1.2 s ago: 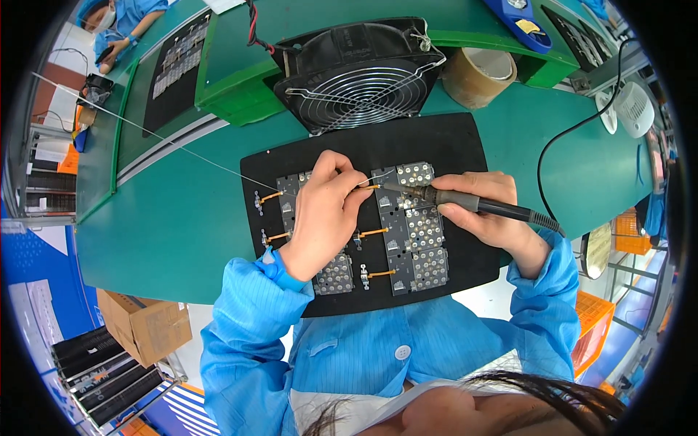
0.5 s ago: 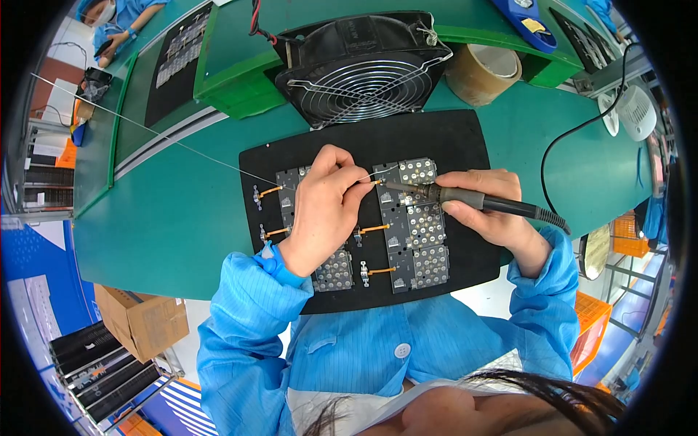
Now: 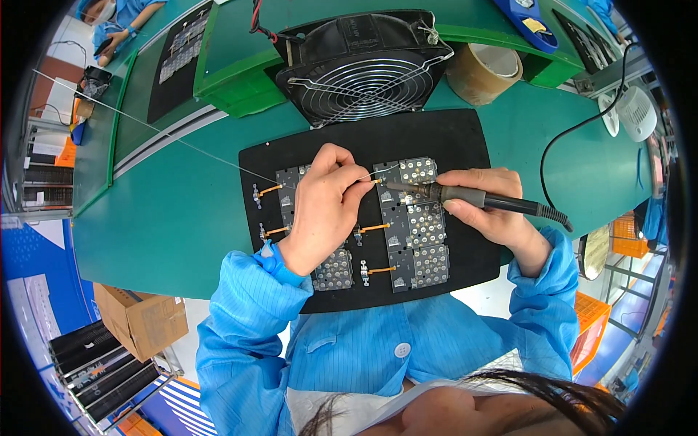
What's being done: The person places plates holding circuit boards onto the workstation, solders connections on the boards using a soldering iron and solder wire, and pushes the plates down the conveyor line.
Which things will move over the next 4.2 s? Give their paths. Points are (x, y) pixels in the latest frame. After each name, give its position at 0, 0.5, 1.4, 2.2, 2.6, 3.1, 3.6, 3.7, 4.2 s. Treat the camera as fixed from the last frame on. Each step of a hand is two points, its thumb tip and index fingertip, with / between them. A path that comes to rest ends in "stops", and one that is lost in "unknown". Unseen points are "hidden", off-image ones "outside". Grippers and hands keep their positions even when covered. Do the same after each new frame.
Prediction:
black and grey soldering iron: (474, 197) (558, 148) (477, 251) (477, 248) (478, 249) (479, 246) stops
long thin solder wire: (213, 156) (204, 171) (201, 201) (208, 189) (212, 177) (214, 182) hidden hidden hidden
left hand: (364, 184)/(365, 176) (350, 187)/(349, 180) (350, 245)/(353, 239) (367, 231)/(369, 223) (371, 226)/(370, 220) (372, 227)/(369, 224) unknown
right hand: (444, 208)/(443, 179) (533, 139)/(538, 114) (447, 253)/(450, 230) stops

